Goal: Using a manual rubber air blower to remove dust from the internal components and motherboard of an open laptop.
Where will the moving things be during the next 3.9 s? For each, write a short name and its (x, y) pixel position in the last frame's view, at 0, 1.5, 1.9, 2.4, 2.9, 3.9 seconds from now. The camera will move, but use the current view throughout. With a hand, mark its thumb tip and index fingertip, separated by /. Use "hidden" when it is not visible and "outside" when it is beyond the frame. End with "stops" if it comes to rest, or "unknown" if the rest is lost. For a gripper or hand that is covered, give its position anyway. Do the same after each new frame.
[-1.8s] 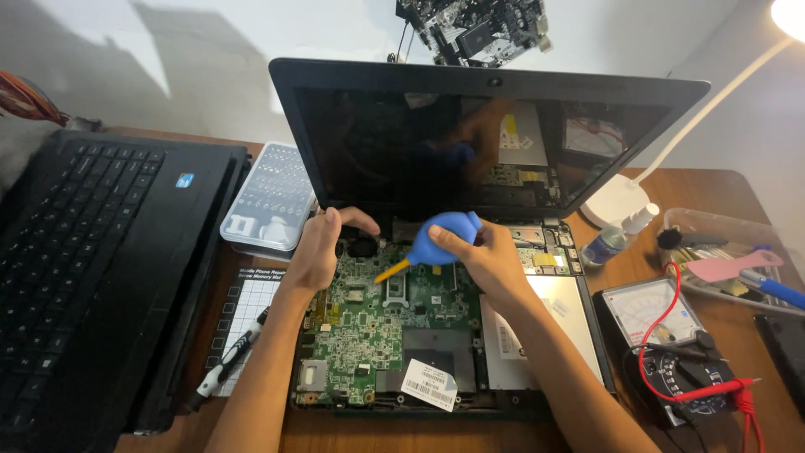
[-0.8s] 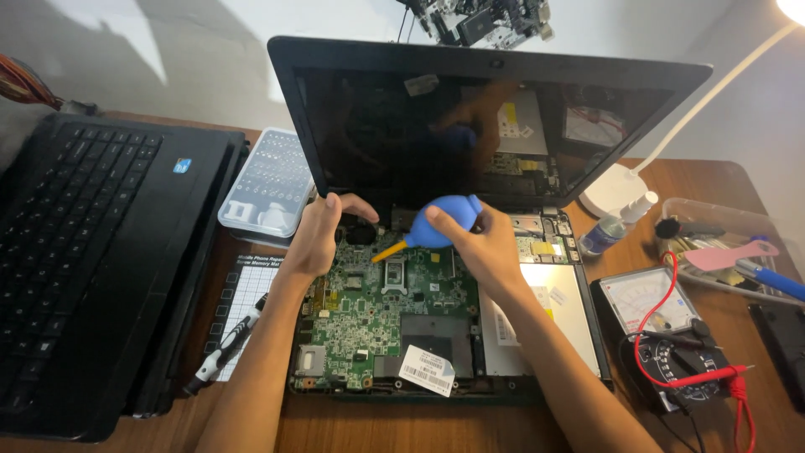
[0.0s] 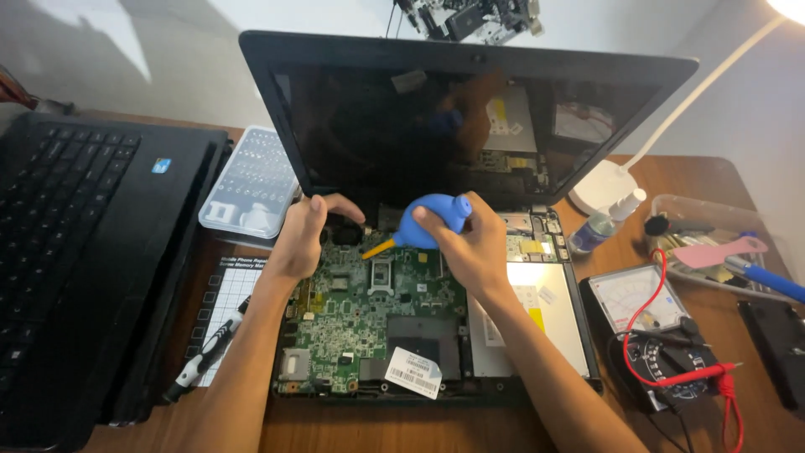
left hand: (311, 191)/(367, 219) (335, 197)/(368, 217) (336, 197)/(368, 214) (337, 194)/(368, 213) (341, 195)/(370, 214) (345, 194)/(370, 211)
right hand: (419, 213)/(446, 225) (420, 211)/(438, 225) (412, 207)/(437, 204) (416, 208)/(442, 210) stops

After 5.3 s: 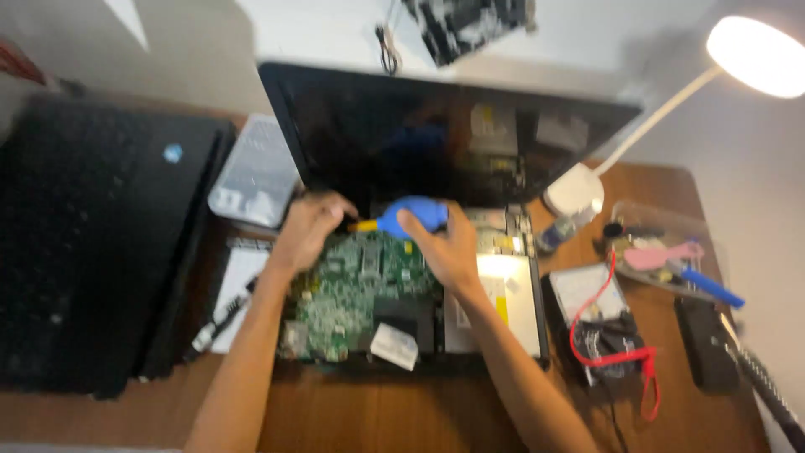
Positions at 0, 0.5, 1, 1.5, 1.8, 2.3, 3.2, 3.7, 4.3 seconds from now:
blue rubber air blower with yellow nozzle: (407, 216) (394, 235) (394, 207) (391, 220) (396, 221) (392, 224) (398, 220) (392, 218) (381, 229)
left hand: (339, 207)/(356, 212) (341, 222)/(352, 225) (329, 188)/(354, 203) (331, 202)/(356, 214) (329, 199)/(357, 210) (330, 201)/(355, 212) (334, 183)/(360, 205) (326, 176)/(354, 201) (318, 170)/(352, 211)
right hand: (400, 217)/(427, 210) (392, 235)/(416, 224) (386, 206)/(412, 196) (387, 219)/(409, 214) (390, 218)/(411, 218) (385, 223)/(408, 219) (393, 220)/(413, 220) (387, 226)/(403, 205) (368, 248)/(387, 217)

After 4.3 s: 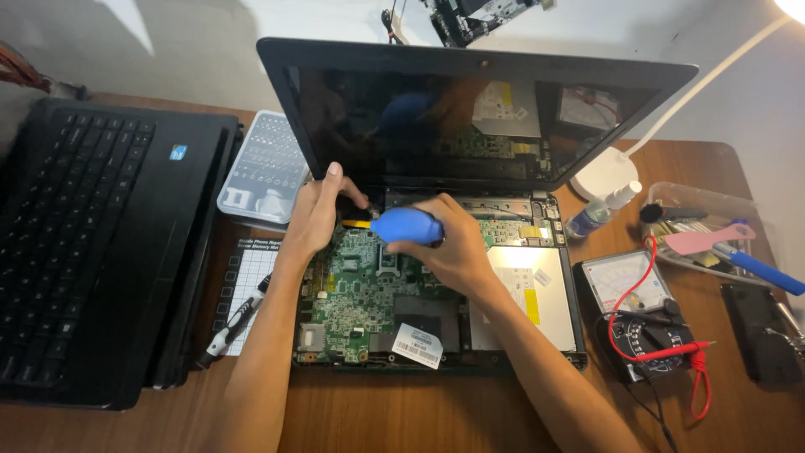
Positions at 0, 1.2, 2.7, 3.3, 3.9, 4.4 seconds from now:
blue rubber air blower with yellow nozzle: (401, 226) (387, 244) (389, 244) (390, 242) (408, 233) (425, 211)
left hand: (333, 164)/(369, 206) (311, 168)/(359, 220) (321, 175)/(356, 222) (359, 191)/(372, 209) (402, 222)/(398, 206) (413, 225)/(416, 183)
right hand: (388, 247)/(408, 213) (377, 263)/(394, 230) (376, 270)/(400, 230) (383, 251)/(406, 244) (391, 244)/(400, 211) (420, 229)/(425, 195)

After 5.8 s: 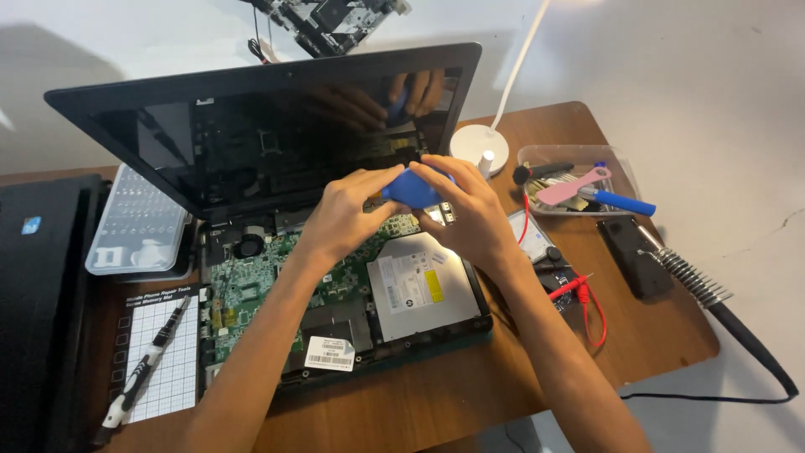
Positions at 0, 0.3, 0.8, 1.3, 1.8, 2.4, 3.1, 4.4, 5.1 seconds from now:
blue rubber air blower with yellow nozzle: (413, 189) (381, 216) (339, 219) (300, 206) (289, 217) (287, 231) (282, 238) (269, 263) (306, 222)
left hand: (403, 208)/(406, 165) (359, 226)/(359, 201) (295, 243)/(281, 210) (230, 219)/(246, 208) (210, 219)/(244, 209) (211, 219)/(241, 208) (207, 217)/(243, 208) (216, 216)/(243, 208) (220, 219)/(244, 212)
right hand: (418, 209)/(410, 165) (381, 237)/(377, 194) (333, 245)/(336, 195) (285, 222)/(299, 186) (276, 228)/(291, 206) (281, 241)/(291, 230) (274, 247)/(283, 225) (263, 289)/(264, 246) (294, 229)/(298, 203)

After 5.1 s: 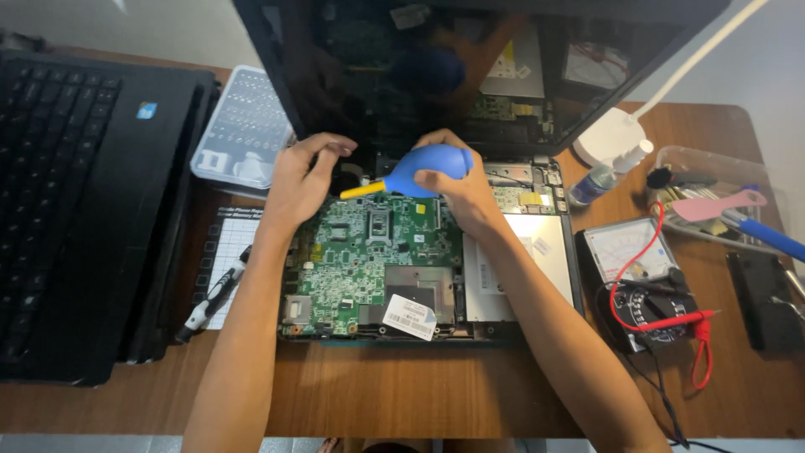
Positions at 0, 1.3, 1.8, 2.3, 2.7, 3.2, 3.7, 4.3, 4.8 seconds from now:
blue rubber air blower with yellow nozzle: (421, 172) (450, 181) (456, 179) (459, 180) (460, 185) (453, 179) (453, 179) (451, 169) (447, 174)
left hand: (330, 147)/(355, 146) (328, 136)/(358, 140) (334, 142)/(359, 143) (331, 142)/(358, 143) (328, 143)/(358, 144) (328, 140)/(358, 141) (334, 144)/(358, 144) (351, 151)/(360, 144) (353, 150)/(365, 144)
right hand: (411, 177)/(416, 149) (459, 151)/(459, 161) (475, 146)/(468, 160) (477, 148)/(469, 162) (478, 148)/(473, 166) (476, 139)/(457, 159) (476, 135)/(460, 159) (455, 125)/(460, 132) (442, 138)/(459, 132)

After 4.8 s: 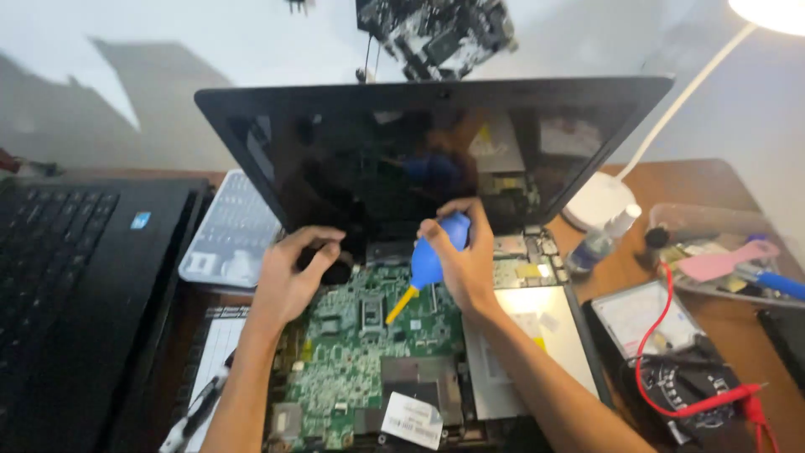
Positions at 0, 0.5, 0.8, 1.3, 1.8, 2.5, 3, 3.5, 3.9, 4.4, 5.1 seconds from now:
blue rubber air blower with yellow nozzle: (431, 255) (401, 271) (409, 254) (415, 251) (411, 243) (412, 250) (381, 267) (384, 260) (361, 279) (360, 288) (362, 295)
left hand: (334, 240)/(346, 233) (332, 243)/(339, 235) (335, 246)/(340, 234) (331, 241)/(339, 232) (330, 240)/(339, 231) (333, 244)/(338, 236) (333, 243)/(338, 237) (299, 228)/(337, 229) (285, 229)/(337, 233) (283, 235)/(338, 234) (282, 238)/(339, 235)
right hand: (422, 221)/(439, 213) (403, 227)/(388, 234) (397, 253)/(408, 219) (412, 263)/(413, 218) (380, 266)/(408, 218) (387, 251)/(411, 240) (361, 294)/(375, 241) (364, 281)/(386, 235) (353, 312)/(359, 252) (345, 328)/(353, 263) (347, 305)/(384, 298)

